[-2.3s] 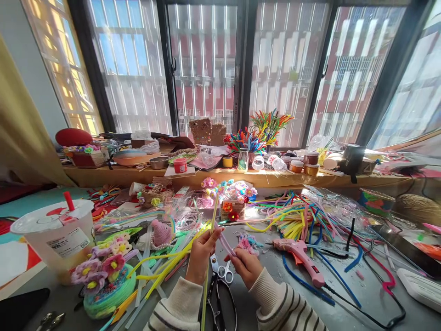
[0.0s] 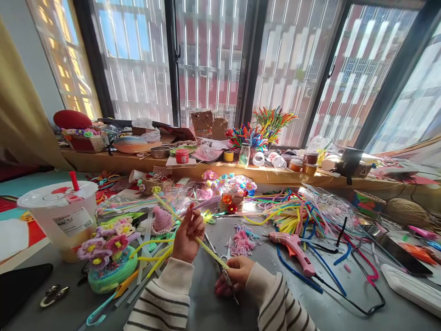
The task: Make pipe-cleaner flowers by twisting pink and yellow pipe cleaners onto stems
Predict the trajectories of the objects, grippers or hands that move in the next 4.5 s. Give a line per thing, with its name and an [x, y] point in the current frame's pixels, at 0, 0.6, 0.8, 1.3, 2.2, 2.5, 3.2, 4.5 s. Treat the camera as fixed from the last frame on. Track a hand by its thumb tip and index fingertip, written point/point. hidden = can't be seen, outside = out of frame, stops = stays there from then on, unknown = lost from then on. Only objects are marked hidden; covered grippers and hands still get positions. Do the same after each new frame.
large black-handled scissors: [223, 269] [224, 276] [228, 273] [234, 257] [263, 267] [251, 246] [236, 250] [256, 232]
pink pipe cleaner bunch: [194, 210] [194, 205] [194, 203] [194, 217] [189, 206] [193, 199] [202, 208] [230, 210]
yellow pipe cleaner: [194, 235] [196, 235] [197, 232] [196, 229] [191, 231] [190, 232] [196, 231] [206, 242]
left hand: [191, 210]/[192, 205] [189, 209]/[187, 211] [190, 208]/[189, 208] [194, 211]/[189, 213] [184, 208]/[183, 207] [180, 206]/[183, 207] [195, 210]/[200, 206] [214, 219]/[217, 218]
right hand: [219, 279]/[222, 280] [228, 275]/[224, 291] [233, 269]/[231, 291] [228, 252]/[233, 269] [278, 278]/[269, 286] [292, 276]/[255, 264] [272, 283]/[234, 279] [268, 263]/[249, 250]

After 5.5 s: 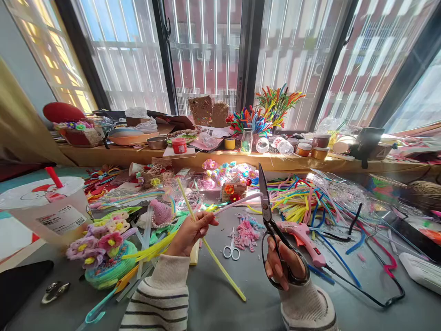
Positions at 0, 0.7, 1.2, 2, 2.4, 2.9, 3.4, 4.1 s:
large black-handled scissors: [270, 224] [268, 232] [257, 281] [250, 271] stops
pink pipe cleaner bunch: [233, 204] [208, 231] stops
yellow pipe cleaner: [204, 240] [150, 217] [190, 219] [259, 222] [248, 221] [236, 213] [240, 253] [246, 262]
left hand: [216, 215]/[214, 222] [184, 219]/[175, 220] unknown
right hand: [279, 245]/[271, 251] [269, 246]/[260, 247] [277, 314]/[273, 300] [253, 236]/[248, 222] [275, 210]/[267, 216] [243, 222]/[236, 226] [250, 219]/[243, 221] [250, 221]/[250, 226]

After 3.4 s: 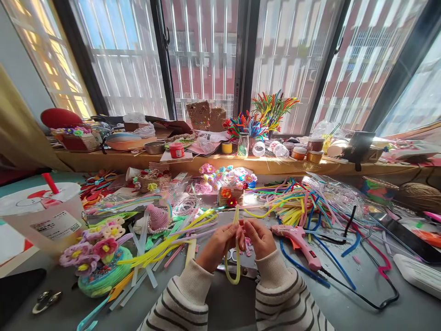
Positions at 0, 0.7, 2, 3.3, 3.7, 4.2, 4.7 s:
yellow pipe cleaner: [235, 257] [242, 266] [254, 232] [230, 235] [238, 238] [232, 246] [223, 239]
left hand: [239, 223]/[241, 238] [249, 238]/[258, 252] [249, 236]/[246, 248] [236, 227]/[242, 216] [235, 229]/[245, 216] [241, 224]/[247, 236] [224, 213]/[227, 220]
right hand: [246, 222]/[239, 224] [246, 224]/[245, 230] [270, 216]/[264, 222] [231, 237]/[232, 246] [236, 230]/[235, 241] [227, 242]/[228, 253] [223, 247]/[222, 260]

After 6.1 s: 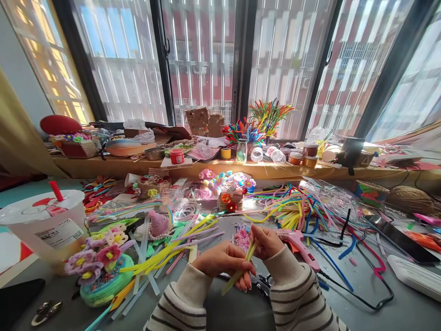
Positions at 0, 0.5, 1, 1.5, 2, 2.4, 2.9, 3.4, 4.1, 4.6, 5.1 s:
large black-handled scissors: [258, 280] [258, 280] [266, 281] [279, 282] [233, 248] [237, 244] [244, 238] [244, 232] [248, 230] [250, 231] [253, 233]
yellow pipe cleaner: [245, 262] [216, 227] [198, 217] [202, 221] [206, 217] [219, 215] [229, 222] [233, 224] [238, 223] stops
left hand: [250, 266]/[255, 277] [223, 221]/[226, 224] [202, 215]/[205, 214] [207, 215]/[208, 214] [210, 216]/[213, 217] [221, 222]/[223, 226] [230, 236]/[233, 238] [230, 238]/[231, 241] [231, 240]/[235, 243] [231, 242]/[234, 247] [232, 242]/[235, 247]
right hand: [254, 225]/[254, 241] [306, 322]/[287, 293] unknown

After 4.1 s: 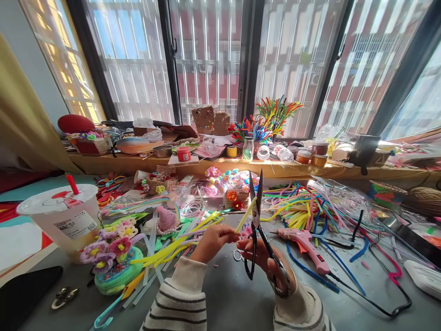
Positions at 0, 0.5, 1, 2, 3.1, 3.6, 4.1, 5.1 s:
large black-handled scissors: [256, 226] [260, 227] [262, 229] [266, 229] [281, 268] [246, 270] [229, 263] [234, 261]
yellow pipe cleaner: [244, 220] [245, 223] [246, 222] [247, 222] [203, 193] [197, 188] [218, 196] [255, 228]
left hand: [237, 236]/[241, 240] [237, 239]/[240, 244] [238, 239]/[240, 244] [237, 235]/[237, 239] [203, 209]/[203, 214] [199, 208]/[200, 209] [213, 211]/[215, 212] [217, 218]/[218, 221]
right hand: [271, 263]/[250, 250] [279, 265]/[254, 259] [279, 267]/[257, 261] [273, 260]/[264, 260] [291, 285]/[295, 288] [253, 299]/[255, 290] [222, 275]/[228, 267] [255, 219]/[250, 223]

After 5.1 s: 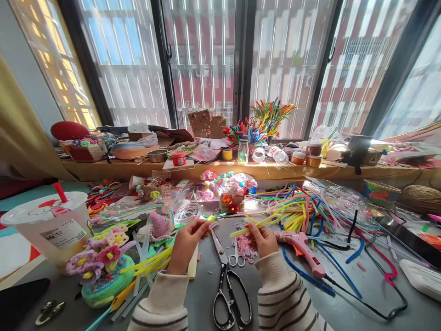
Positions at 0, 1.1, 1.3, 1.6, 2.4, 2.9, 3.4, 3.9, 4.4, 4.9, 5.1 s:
yellow pipe cleaner: [248, 229] [244, 231] [244, 230] [244, 230] [242, 222] [238, 222] [242, 220] [243, 215] [245, 221] [242, 217] [241, 220]
yellow pipe cleaner piece: [204, 222] [203, 217] [208, 219] [209, 201] [220, 203] [210, 203] [208, 206] [200, 207] [205, 208] [198, 211] [199, 212]
left hand: [210, 221]/[212, 223] [202, 221]/[202, 221] [205, 211]/[205, 211] [219, 211]/[218, 211] [226, 217]/[227, 222] [231, 218]/[227, 226] [228, 220]/[225, 229] [225, 218]/[227, 221] [229, 220]/[229, 229] [227, 219]/[229, 222] [228, 221]/[229, 221]
right hand: [248, 220]/[244, 225] [246, 221]/[241, 228] [246, 220]/[242, 228] [247, 221]/[241, 227] [251, 208]/[244, 214] [247, 215]/[240, 219] [262, 211]/[257, 213] [269, 208]/[265, 209] [271, 210]/[270, 209] [262, 212]/[261, 208] [260, 212]/[258, 210]

